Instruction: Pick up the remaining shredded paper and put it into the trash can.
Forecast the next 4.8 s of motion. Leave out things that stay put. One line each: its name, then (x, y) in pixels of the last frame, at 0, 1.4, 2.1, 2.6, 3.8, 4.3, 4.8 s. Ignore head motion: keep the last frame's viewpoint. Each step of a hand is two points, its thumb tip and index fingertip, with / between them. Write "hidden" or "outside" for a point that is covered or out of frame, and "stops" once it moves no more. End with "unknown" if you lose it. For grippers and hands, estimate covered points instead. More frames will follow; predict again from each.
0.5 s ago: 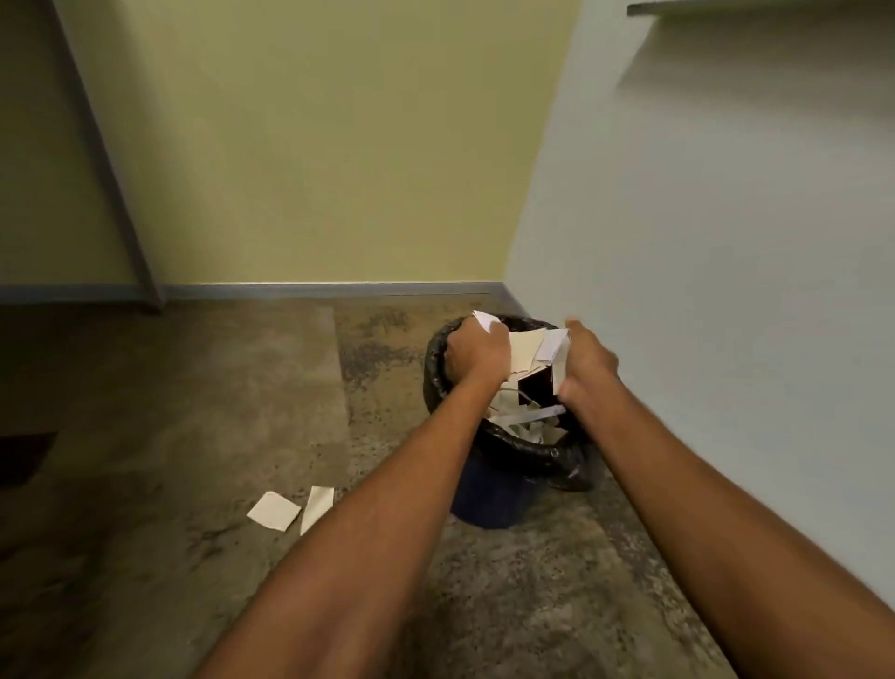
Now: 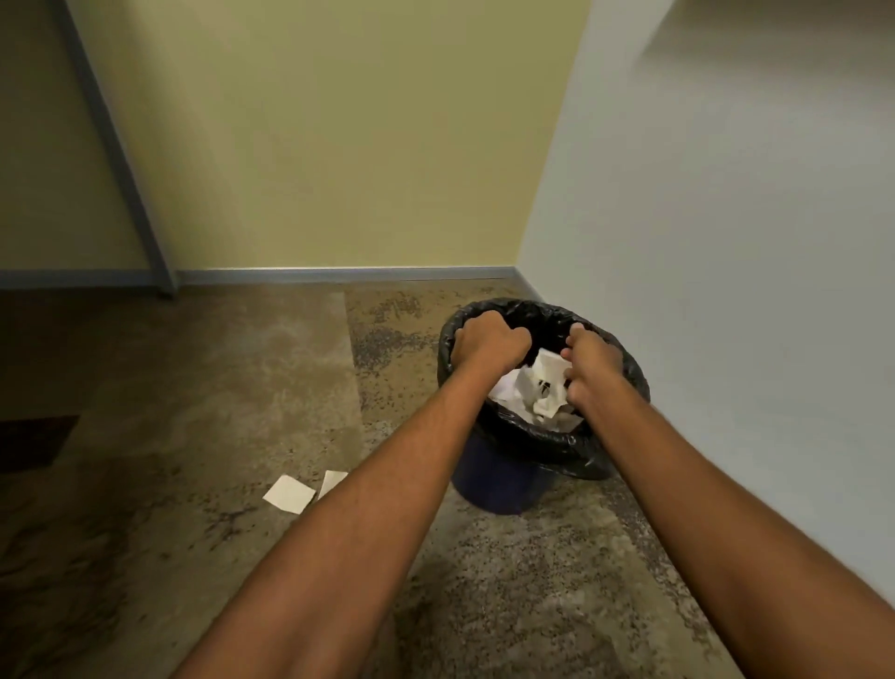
bunch of white and cream paper scraps: (538, 391) (538, 391) (538, 391) (538, 391) (517, 387) hidden hidden
square cream paper piece: (289, 494) (292, 493) (318, 414) (511, 315) hidden hidden hidden
narrow cream paper piece: (331, 484) (318, 498) (320, 400) (518, 305) hidden hidden hidden
blue trash can with black liner: (531, 413) (531, 413) (531, 413) (531, 413) (539, 358) hidden hidden
left hand: (514, 342)/(507, 351) (297, 504)/(293, 479) (319, 409)/(337, 404) (478, 308)/(480, 306) (494, 372)/(475, 365) unknown
right hand: (573, 333)/(566, 339) (334, 511)/(327, 479) (318, 398)/(335, 408) (512, 298)/(519, 303) (603, 394)/(597, 395) unknown

